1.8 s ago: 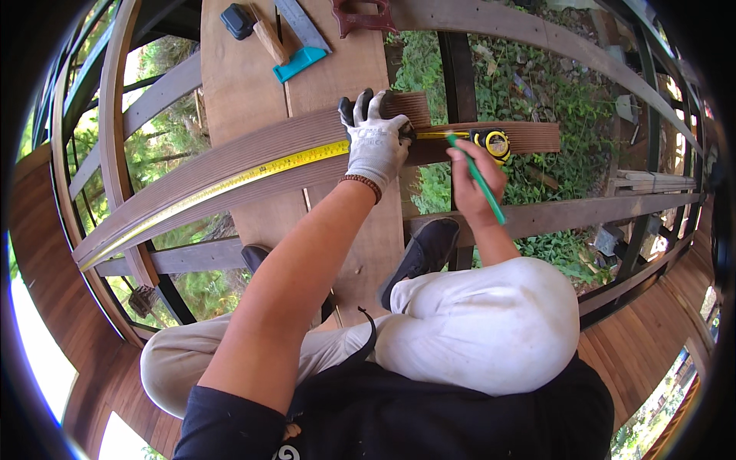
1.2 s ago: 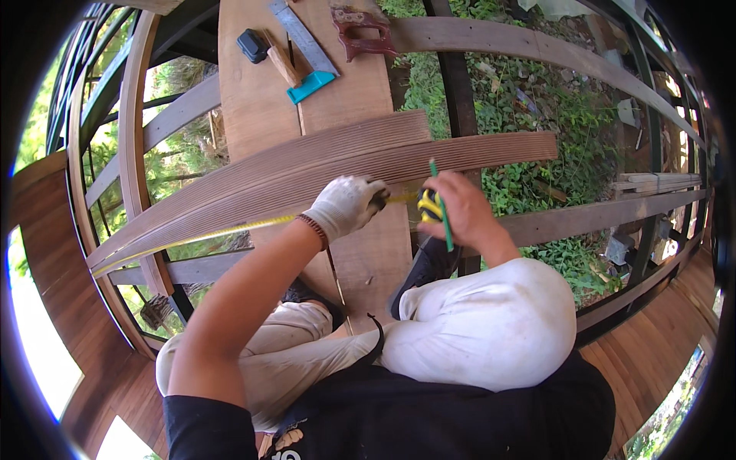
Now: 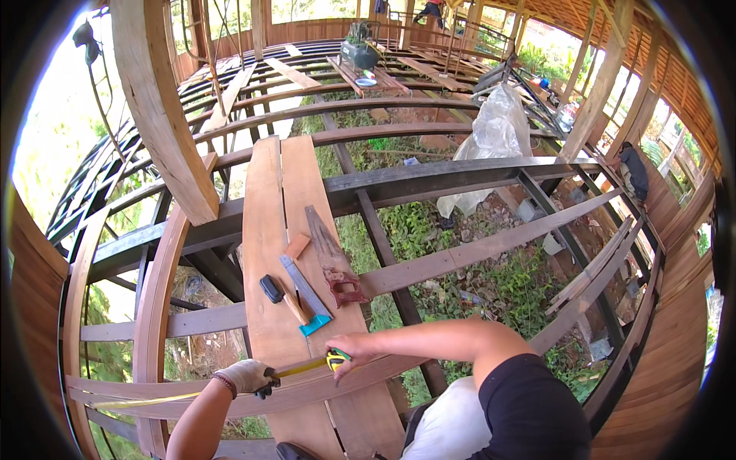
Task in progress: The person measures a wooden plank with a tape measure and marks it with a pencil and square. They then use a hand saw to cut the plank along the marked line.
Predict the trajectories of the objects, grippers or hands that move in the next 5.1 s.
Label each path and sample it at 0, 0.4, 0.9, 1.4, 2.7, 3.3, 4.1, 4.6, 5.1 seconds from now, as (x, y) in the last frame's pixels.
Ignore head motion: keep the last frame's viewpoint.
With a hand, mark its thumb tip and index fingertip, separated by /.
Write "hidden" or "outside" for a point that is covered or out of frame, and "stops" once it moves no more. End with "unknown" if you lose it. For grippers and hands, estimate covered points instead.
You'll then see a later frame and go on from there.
yellow and black tape measure: (336, 359) (296, 361) (272, 348) stops
green carpenter's pencil: (340, 353) (301, 363) (276, 347) (321, 325) (341, 334) (414, 339) (445, 368) stops
steel try square with teal handle: (308, 299) (308, 299) (308, 299) (306, 295) (315, 307) (394, 299) (453, 347) stops
long grooved wooden plank: (287, 397) (287, 397) (287, 397) (287, 397) (287, 397) (287, 397) (310, 395) (315, 394) (320, 390)
shorter grooved wooden plank: (201, 389) (201, 389) (201, 389) (201, 389) (226, 382) (230, 389) (278, 374) stops
left hand: (271, 382)/(277, 383) (249, 365)/(248, 364) (269, 399)/(266, 381) (261, 397)/(254, 376) (235, 374)/(229, 376) (201, 374)/(196, 372) (327, 411)/(320, 383) (326, 405)/(318, 374) (328, 399)/(320, 371)
right hand: (339, 380)/(328, 354) (297, 380)/(291, 352) (277, 352)/(271, 340) (318, 322)/(313, 315) (336, 336)/(327, 327) (403, 337)/(401, 325) (437, 365)/(444, 355) stops

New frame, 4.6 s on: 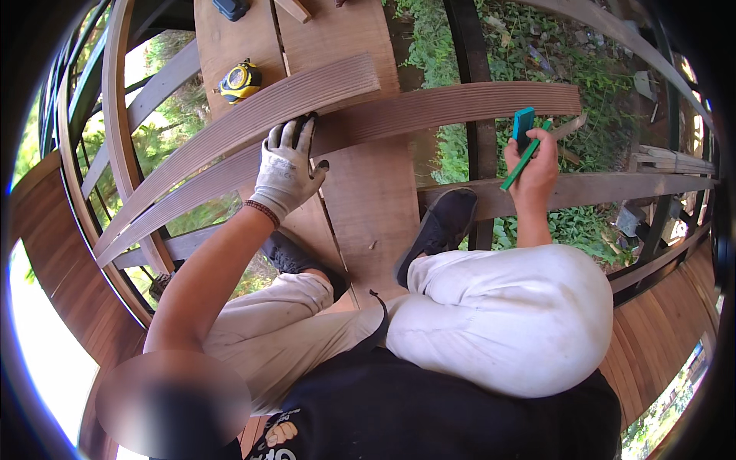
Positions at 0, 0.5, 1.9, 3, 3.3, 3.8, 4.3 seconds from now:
green carpenter's pencil: (526, 156) (523, 154) (417, 196) (450, 161) (452, 161) stops
steel try square with teal handle: (544, 130) (543, 126) (426, 114) stops
long grooved wooden plank: (313, 140) (320, 134) (319, 162) stops
left hand: (321, 165)/(310, 116) (325, 155)/(316, 108) (391, 188)/(398, 153) (399, 188)/(409, 146) (407, 187)/(419, 141) (409, 187)/(423, 140) (410, 187)/(426, 139)
right hand: (511, 143)/(530, 135) (512, 141)/(529, 131) (411, 190)/(409, 181) (430, 168)/(426, 169) (433, 168)/(429, 171) (435, 166)/(434, 167) (439, 165)/(435, 167)

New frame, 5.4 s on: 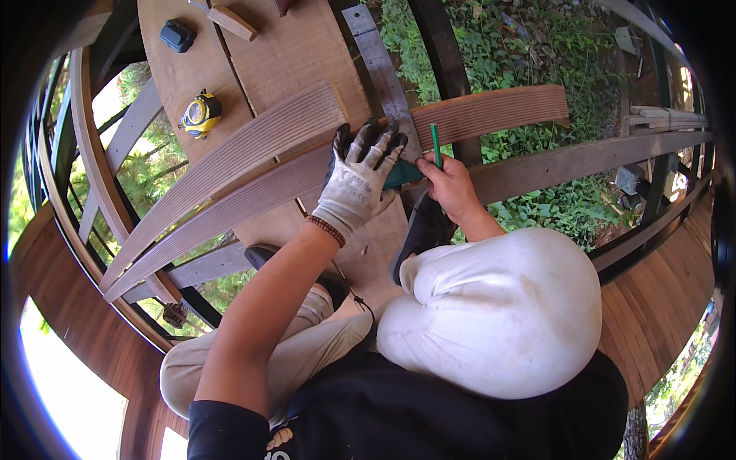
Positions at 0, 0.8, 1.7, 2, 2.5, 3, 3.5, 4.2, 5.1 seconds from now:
green carpenter's pencil: (437, 151) (495, 131) (465, 180) (460, 147) (468, 196) (457, 159) (509, 163) (535, 133) (512, 136)
steel try square with teal handle: (394, 112) (394, 106) (393, 106) (393, 106) (394, 107) (423, 110) (480, 101) (508, 82) (488, 65)
long grooved wooden plank: (299, 175) (299, 175) (299, 175) (299, 175) (299, 175) (293, 173) (283, 181) (249, 203) (265, 188)
left hand: (392, 188)/(400, 140) (397, 187)/(404, 139) (399, 186)/(404, 140) (396, 187)/(403, 139) (397, 186)/(404, 139) (326, 195)/(317, 140) (321, 191)/(303, 139) (339, 196)/(330, 159) (356, 173)/(339, 126)
right hand: (420, 162)/(415, 168) (482, 114)/(466, 115) (449, 165)/(448, 162) (445, 136)/(442, 128) (452, 179)/(454, 179) (436, 157)/(435, 169) (489, 153)/(481, 161) (516, 121)/(501, 119) (493, 119)/(484, 130)

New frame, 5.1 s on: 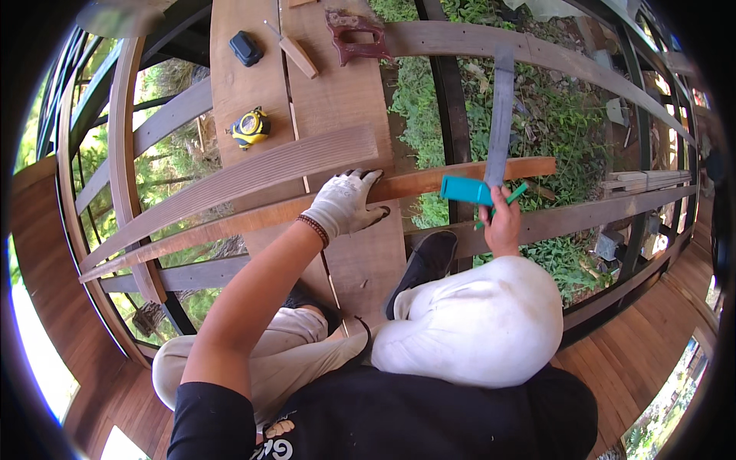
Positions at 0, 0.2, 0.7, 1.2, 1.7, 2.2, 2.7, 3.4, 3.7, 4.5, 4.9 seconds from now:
green carpenter's pencil: (507, 200) (485, 223) (477, 219) (454, 219) (438, 220) (435, 218) (434, 219) (433, 218) (468, 221) (462, 239) (457, 247)
steel try square with teal handle: (497, 144) (467, 166) (457, 161) (432, 162) (406, 166) (407, 164) (406, 162) (402, 163) (403, 163) (409, 184) (410, 185)
long grooved wooden plank: (297, 209) (303, 208) (308, 216) (306, 219) (306, 220) (303, 219) (301, 222) (294, 223) (293, 223) (291, 242) (292, 240)
left hand: (384, 212)/(376, 172) (391, 210)/(388, 172) (383, 213)/(395, 181) (381, 225)/(400, 184) (392, 244)/(405, 193) (387, 237)/(404, 194) (388, 238)/(402, 197) (386, 242)/(399, 197) (386, 242)/(399, 197) (389, 263)/(402, 218) (390, 262)/(403, 217)
right hand: (495, 186)/(486, 194) (471, 212)/(469, 227) (460, 213)/(461, 227) (437, 211)/(440, 227) (419, 217)/(420, 230) (417, 214)/(414, 225) (416, 214)/(418, 228) (417, 214)/(412, 228) (456, 211)/(448, 217) (455, 229)/(456, 227) (454, 239)/(455, 240)

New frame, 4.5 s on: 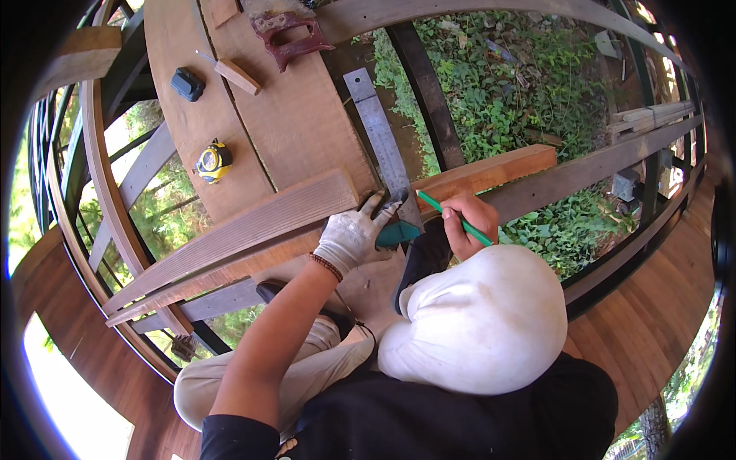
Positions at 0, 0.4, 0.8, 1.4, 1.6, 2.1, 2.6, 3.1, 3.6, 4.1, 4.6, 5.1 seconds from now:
green carpenter's pencil: (455, 219) (451, 228) (470, 229) (443, 215) (451, 201) (459, 186) (453, 161) (460, 156) (479, 166) (496, 159) (482, 162) (482, 164)
steel try square with teal handle: (391, 164) (392, 165) (393, 160) (396, 162) (410, 152) (412, 142) (416, 129) (428, 117) (456, 121) (478, 114) (464, 108) (459, 112)
long grooved wooden plank: (293, 246) (294, 243) (296, 237) (291, 240) (272, 238) (283, 222) (283, 222) (283, 222) (283, 222) (277, 220) (287, 222) (286, 224)
shorter grooved wooden plank: (221, 238) (221, 238) (221, 238) (221, 238) (221, 238) (221, 238) (210, 245) (199, 232) (197, 237) (209, 218) stops
left hand: (388, 253)/(392, 202) (388, 252)/(392, 201) (388, 252)/(395, 199) (383, 238)/(379, 189) (356, 243)/(350, 198) (405, 247)/(409, 200) (321, 229)/(308, 182) (290, 202)/(266, 152) (310, 199)/(291, 162) (339, 227)/(326, 196) (321, 227)/(311, 194) (328, 228)/(318, 194)
right hand: (446, 209)/(446, 206) (446, 221)/(448, 221) (456, 228)/(459, 233) (426, 210)/(425, 215) (432, 202)/(430, 210) (442, 183)/(438, 187) (428, 164)/(431, 171) (438, 156)/(441, 159) (468, 142)/(465, 146) (487, 137)/(485, 135) (474, 135)/(472, 140) (475, 136)/(473, 144)

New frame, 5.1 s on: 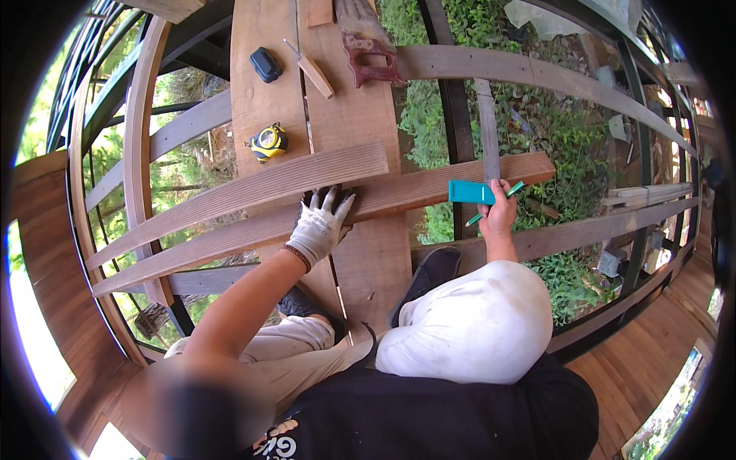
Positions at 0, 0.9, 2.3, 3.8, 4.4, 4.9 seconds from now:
green carpenter's pencil: (497, 202) (493, 215) (438, 228) (487, 229) (470, 226) (468, 237)
steel try square with teal handle: (489, 155) (488, 167) (406, 180) (410, 177) stops
long grooved wooden plank: (297, 221) (294, 224) (308, 227) (317, 231) stops
left hand: (348, 228)/(349, 193) (346, 229)/(335, 190) (398, 245)/(409, 202) (409, 244)/(415, 201) stops
right hand: (497, 178)/(494, 184) (492, 193)/(490, 199) (422, 221)/(418, 226) (494, 212)/(481, 212) (468, 221)/(467, 216) (462, 236)/(463, 233)

